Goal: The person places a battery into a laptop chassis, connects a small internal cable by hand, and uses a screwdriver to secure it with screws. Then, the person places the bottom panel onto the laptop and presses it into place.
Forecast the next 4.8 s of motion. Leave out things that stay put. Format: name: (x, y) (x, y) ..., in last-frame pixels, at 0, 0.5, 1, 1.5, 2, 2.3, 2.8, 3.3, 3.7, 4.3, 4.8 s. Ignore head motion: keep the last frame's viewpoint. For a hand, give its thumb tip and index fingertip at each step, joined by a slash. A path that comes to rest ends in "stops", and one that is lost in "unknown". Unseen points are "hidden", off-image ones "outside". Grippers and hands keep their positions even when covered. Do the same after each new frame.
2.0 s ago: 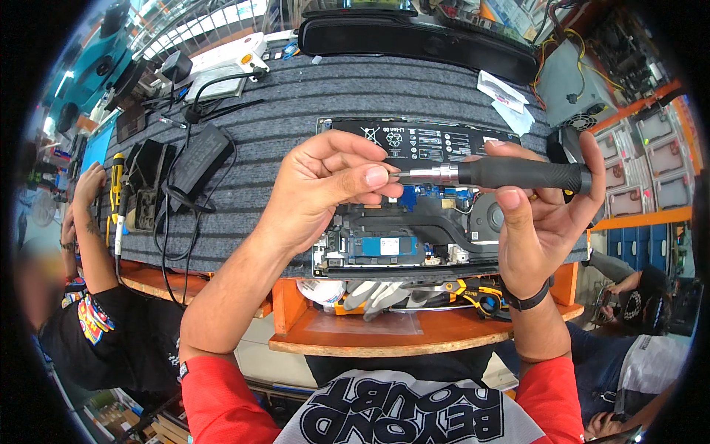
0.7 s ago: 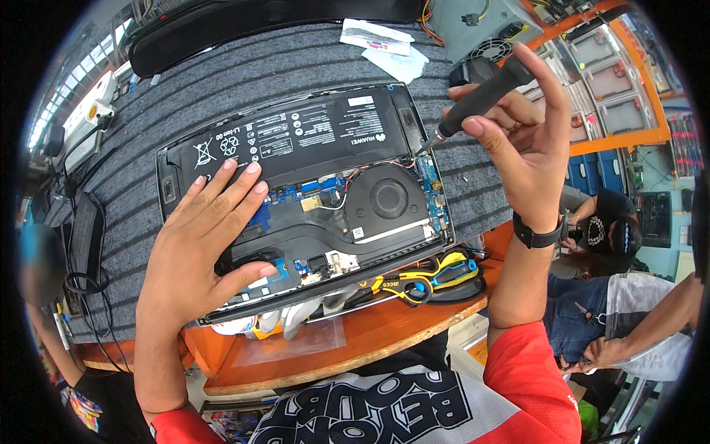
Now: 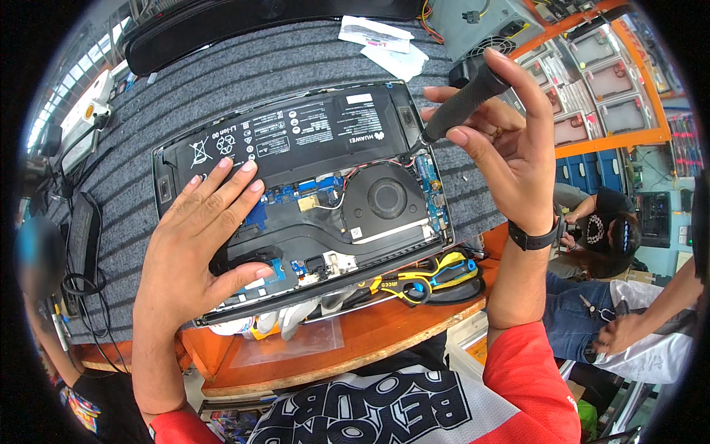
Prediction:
black-handled precision screwdriver: (457, 109) (450, 115) (473, 111) (460, 110) (451, 114) (453, 112) (447, 112) (451, 110) (443, 108) (449, 113) (450, 112)
right hand: (450, 134)/(485, 46) (431, 141)/(485, 49) (461, 123)/(502, 55) (444, 127)/(491, 51) (430, 136)/(479, 53) (432, 133)/(478, 57) (438, 131)/(480, 55) (444, 129)/(479, 61) (435, 133)/(476, 55) (443, 138)/(481, 63) (445, 138)/(483, 62)

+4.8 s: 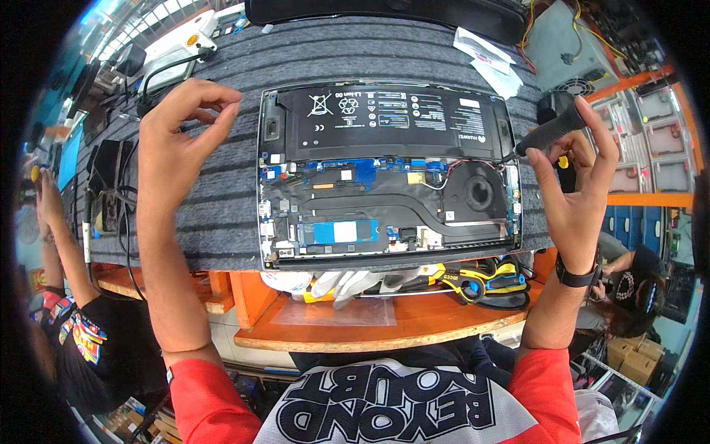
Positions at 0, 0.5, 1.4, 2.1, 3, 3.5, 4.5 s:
black-handled precision screwdriver: (544, 135) (553, 109) (390, 12) (455, 101) (438, 118) (428, 113) (428, 111)
left hand: (233, 108)/(233, 96) (294, 127)/(306, 125) (241, 93)/(277, 91) (192, 71)/(277, 52) (185, 72)/(258, 48) (222, 117)/(214, 108) (229, 154)/(225, 143)

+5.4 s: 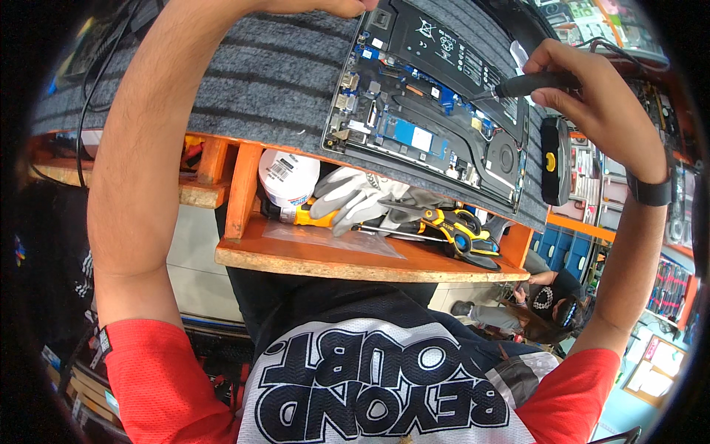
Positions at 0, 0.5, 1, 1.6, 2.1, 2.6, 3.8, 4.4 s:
black-handled precision screwdriver: (525, 85) (523, 83) (584, 22) (602, 23) (497, 47) (484, 40) (449, 30) (448, 29)
left hand: (359, 3)/(352, 1) outside outside outside (404, 31)/outside (404, 47)/outside stops
right hand: (535, 90)/(538, 71) (540, 87)/(543, 64) (597, 31)/(593, 16) unknown

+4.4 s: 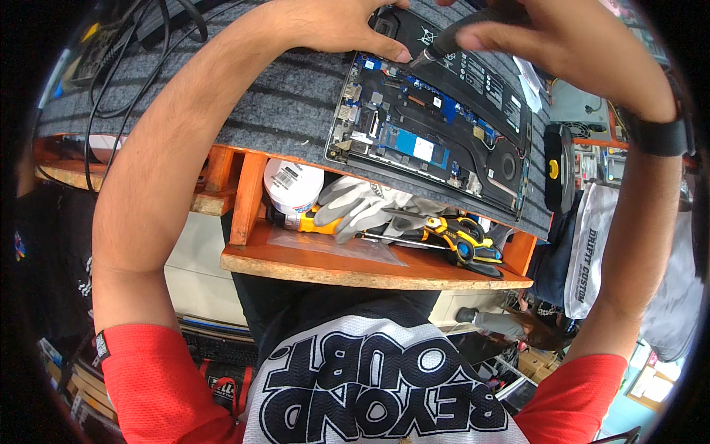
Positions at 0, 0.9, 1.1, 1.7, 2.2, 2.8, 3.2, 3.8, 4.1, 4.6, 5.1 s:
black-handled precision screwdriver: (450, 40) (458, 33) (528, 6) (504, 48) stops
left hand: (406, 56)/(398, 3) (402, 54)/(399, 4) (403, 37)/outside (387, 8)/outside (389, 17)/(370, 14) (390, 45)/(356, 52) (388, 59)/(370, 52) (375, 72)/(374, 60) (380, 70)/(377, 58) (378, 80)/(367, 39) (377, 75)/(367, 40)
right hand: (463, 35)/(483, 16) (490, 34)/(488, 14) (548, 30)/(544, 17) (423, 90)/(428, 84) (399, 84)/(408, 80) (407, 88)/(410, 83) (412, 83)/(415, 76) (413, 80)/(413, 79) (411, 79)/(412, 77) (409, 87)/(416, 82) (410, 86)/(416, 83)

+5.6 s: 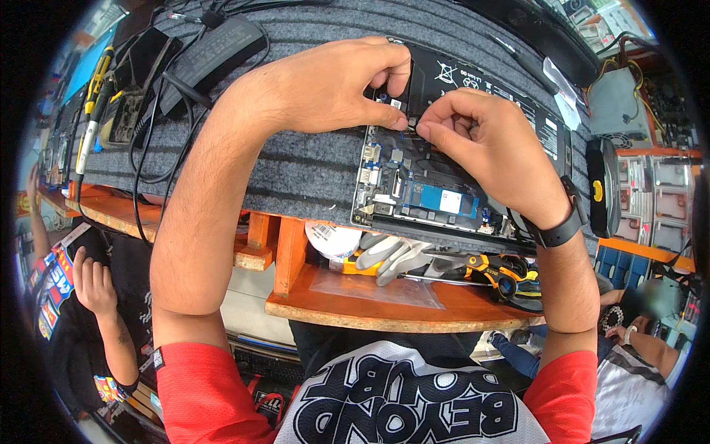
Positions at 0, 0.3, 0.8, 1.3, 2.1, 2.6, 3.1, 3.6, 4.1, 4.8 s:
left hand: (397, 121)/(380, 88) (396, 119)/(381, 85) (392, 119)/(378, 85) (395, 116)/(384, 85) (402, 89)/(396, 45) (401, 111)/(408, 33) (390, 126)/(401, 30) (388, 129)/(398, 27) (394, 126)/(395, 22) (398, 134)/(391, 19)
right hand: (430, 134)/(435, 127) (442, 130)/(438, 125) (444, 138)/(435, 129) (445, 142)/(433, 129) (442, 157)/(430, 141) (518, 141)/(494, 123) (593, 161)/(589, 142) (601, 171)/(602, 147) (605, 174)/(607, 149) (610, 177)/(614, 150)

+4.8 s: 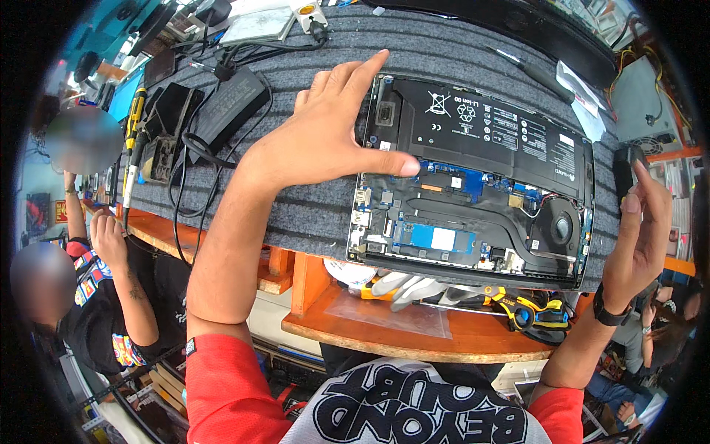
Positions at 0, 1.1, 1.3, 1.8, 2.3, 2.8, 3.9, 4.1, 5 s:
left hand: (398, 171)/(378, 55) (391, 125)/(361, 102) (387, 136)/(355, 107) (396, 152)/(352, 110) (396, 156)/(354, 114) (395, 157)/(356, 115) (400, 150)/(358, 112) (404, 159)/(357, 110) (330, 182)/(338, 148)
right hand: (631, 195)/(633, 162) (606, 197)/(603, 180) (592, 191)/(585, 177) (589, 199)/(585, 182) (587, 200)/(585, 183) (587, 200)/(587, 184) (588, 197)/(586, 181) (587, 196)/(584, 179) (592, 203)/(591, 183)

